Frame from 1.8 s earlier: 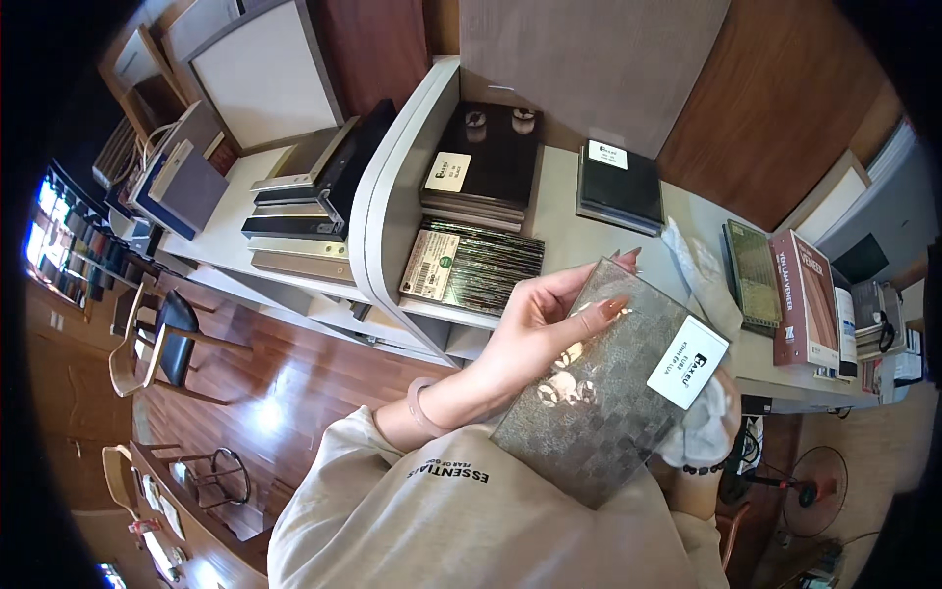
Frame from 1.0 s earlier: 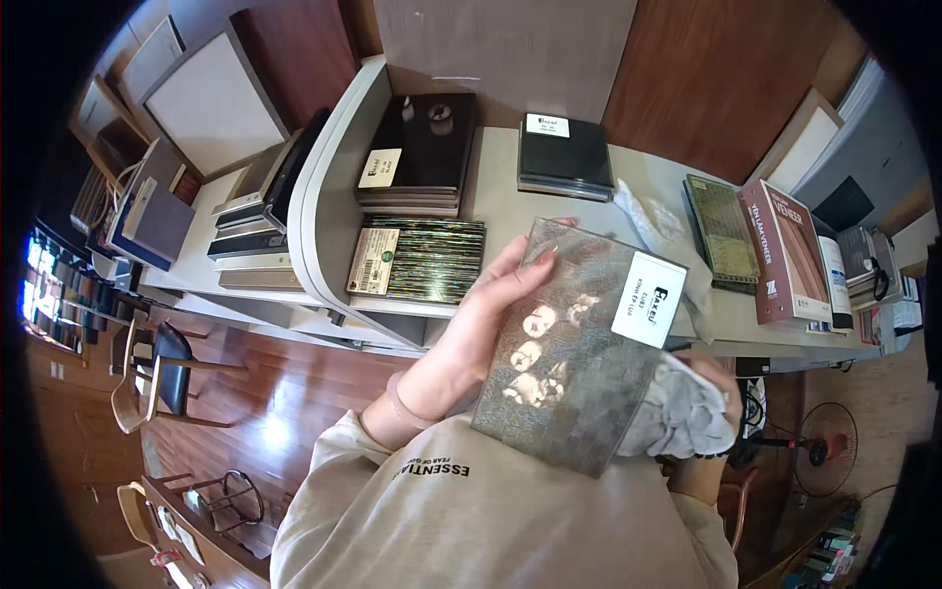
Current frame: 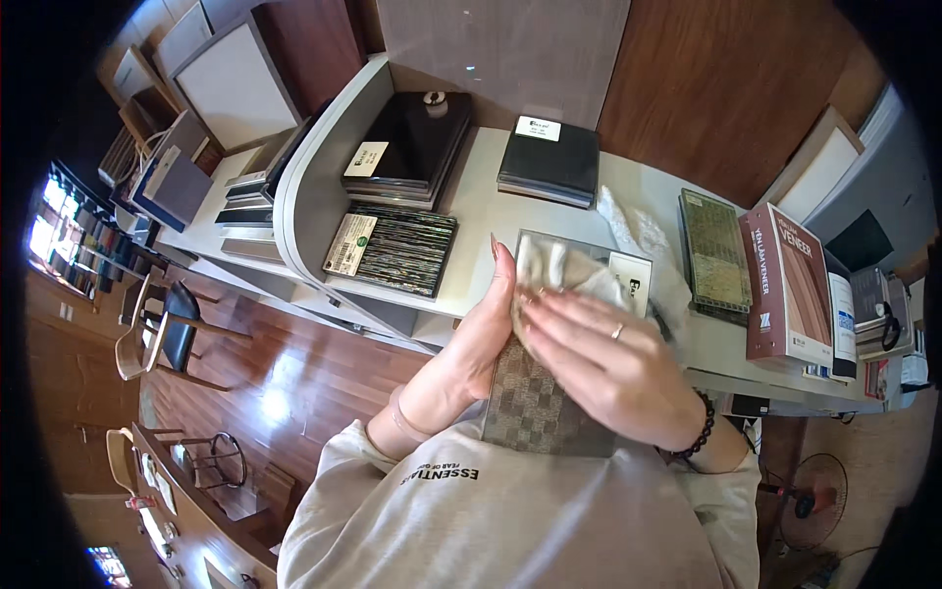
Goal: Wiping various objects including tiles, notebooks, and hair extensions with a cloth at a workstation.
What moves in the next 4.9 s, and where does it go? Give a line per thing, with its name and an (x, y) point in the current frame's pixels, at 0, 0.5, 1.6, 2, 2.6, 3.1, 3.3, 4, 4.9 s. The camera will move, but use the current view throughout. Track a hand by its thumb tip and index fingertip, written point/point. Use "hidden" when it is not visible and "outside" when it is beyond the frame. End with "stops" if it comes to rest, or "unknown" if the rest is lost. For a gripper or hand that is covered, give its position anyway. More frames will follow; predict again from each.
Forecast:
checkered translucent glass tile: (562, 346) (518, 339) (298, 307) (296, 300) (316, 299) (309, 293) (291, 291) (294, 292) (296, 311)
crumpled white wiping cloth: (567, 280) (539, 246) (662, 188) (662, 188) (662, 188) (532, 150) (542, 144) (548, 136) (483, 171)
small stack of black tiles: (549, 161) (549, 161) (571, 157) (610, 169) (636, 181) stops
left hand: (486, 245)/(571, 264) (438, 239)/(544, 258) (208, 305)/(235, 270) (202, 307)/(227, 273) (214, 288)/(240, 267) (196, 287)/(220, 265) (197, 288)/(221, 248) (213, 283)/(209, 254) (200, 305)/(206, 278)
right hand: (550, 359)/(534, 332) (568, 339)/(539, 319) (515, 179)/(524, 164) (565, 189)/(576, 179) (716, 197)/(723, 174) (578, 176)/(590, 148) (572, 160)/(580, 145) (578, 147)/(576, 142) (511, 173)/(502, 162)

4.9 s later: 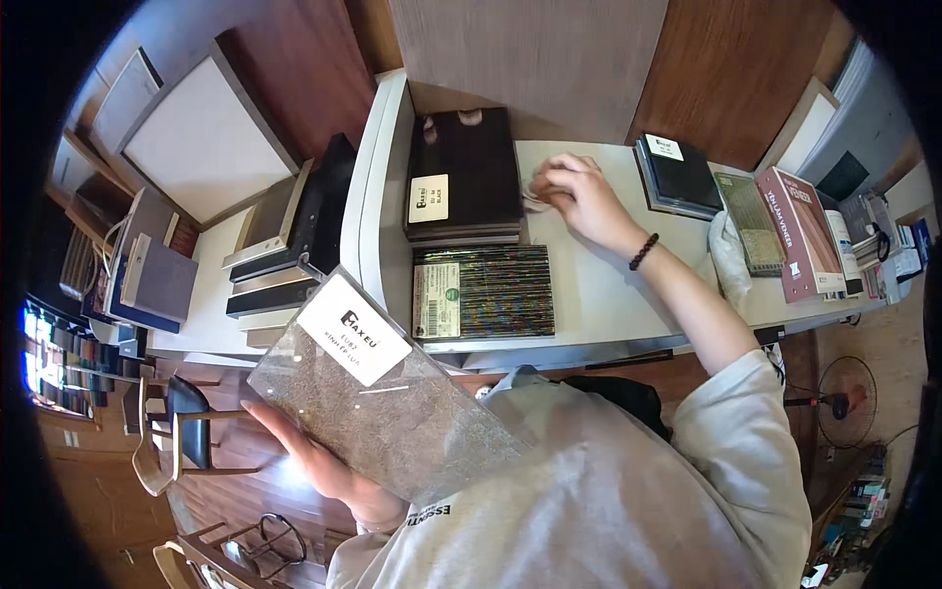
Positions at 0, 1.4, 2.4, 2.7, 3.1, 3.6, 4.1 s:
checkered translucent glass tile: (380, 395) (406, 370) (549, 323) (603, 301) (604, 201) (582, 196) (574, 192)
crumpled white wiping cloth: (545, 191) (597, 217) (659, 271) (689, 277) stops
left hand: (261, 430)/(249, 391) (277, 384)/(284, 319) (420, 275)/(520, 230) (490, 231)/(580, 215) (555, 300)/(559, 282) (437, 356)/(437, 359) (454, 364)/(483, 350)
right hand: (555, 185)/(544, 176) (639, 237)/(602, 218) (697, 290)/(680, 256) (684, 319)/(654, 295) (661, 220)/(640, 214) (615, 209)/(613, 211) (592, 250)/(616, 202)

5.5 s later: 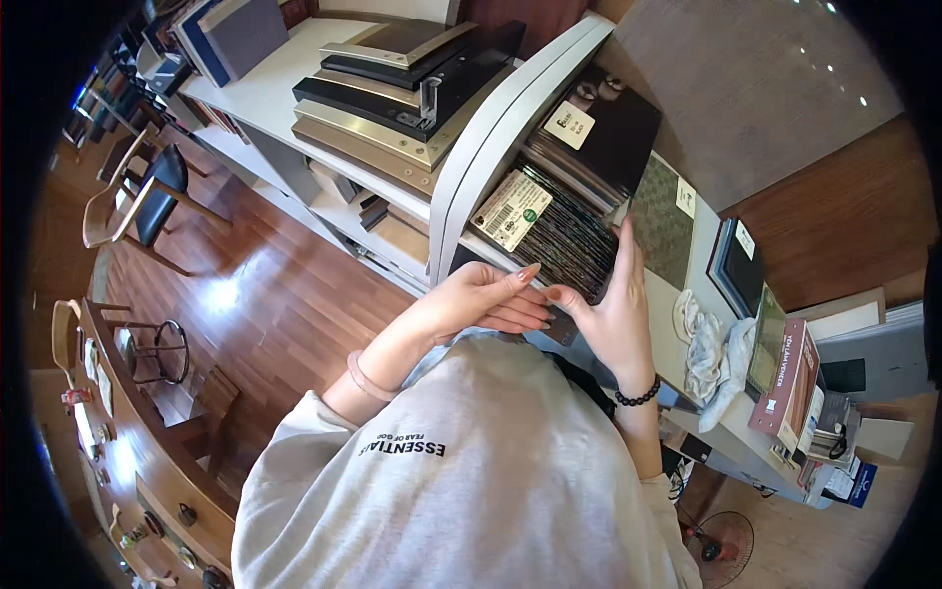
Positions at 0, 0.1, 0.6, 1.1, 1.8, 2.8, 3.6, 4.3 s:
checkered translucent glass tile: (662, 221) (662, 221) (662, 221) (664, 219) (663, 209) (640, 233) stops
dark striped glass tiles: (548, 233) (552, 231) (549, 263) (545, 289) (577, 292) (668, 196) (657, 192) (659, 196)
left hand: (532, 266)/(539, 307) (533, 262)/(541, 302) (542, 293)/(547, 293) (523, 318)/(535, 296) (539, 317)/(561, 285) (632, 288)/(624, 248) (592, 317)/(611, 298) (613, 297)/(632, 253)
right hand: (560, 283)/(631, 216) (556, 294)/(633, 219) (547, 330)/(633, 248) (657, 275)/(687, 234) (650, 238)/(677, 213) (687, 208)/(675, 204) (634, 228)/(661, 211) (649, 238)/(684, 209)

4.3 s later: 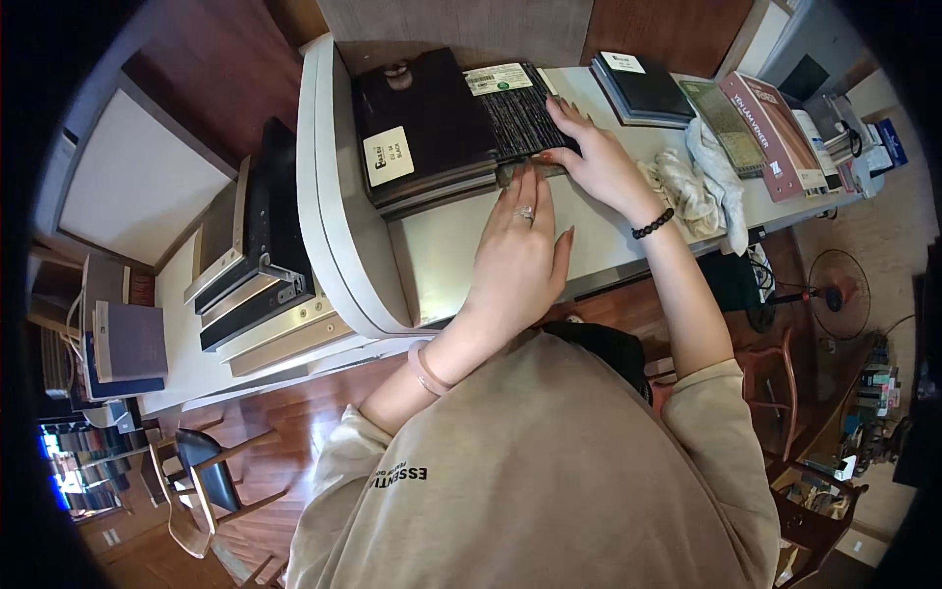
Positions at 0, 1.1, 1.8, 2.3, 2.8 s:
amber transparent glass tile: (721, 125) (721, 125) (698, 122) (731, 136) (645, 81)
left hand: (567, 238)/(544, 188) (569, 212)/(535, 177) (722, 164)/(713, 121) (743, 163)/(742, 133) (645, 92)/(622, 71)
right hand: (547, 152)/(548, 99) (582, 147)/(586, 92) (760, 218)/(759, 210) (756, 203)/(753, 198) (751, 199)/(753, 185)

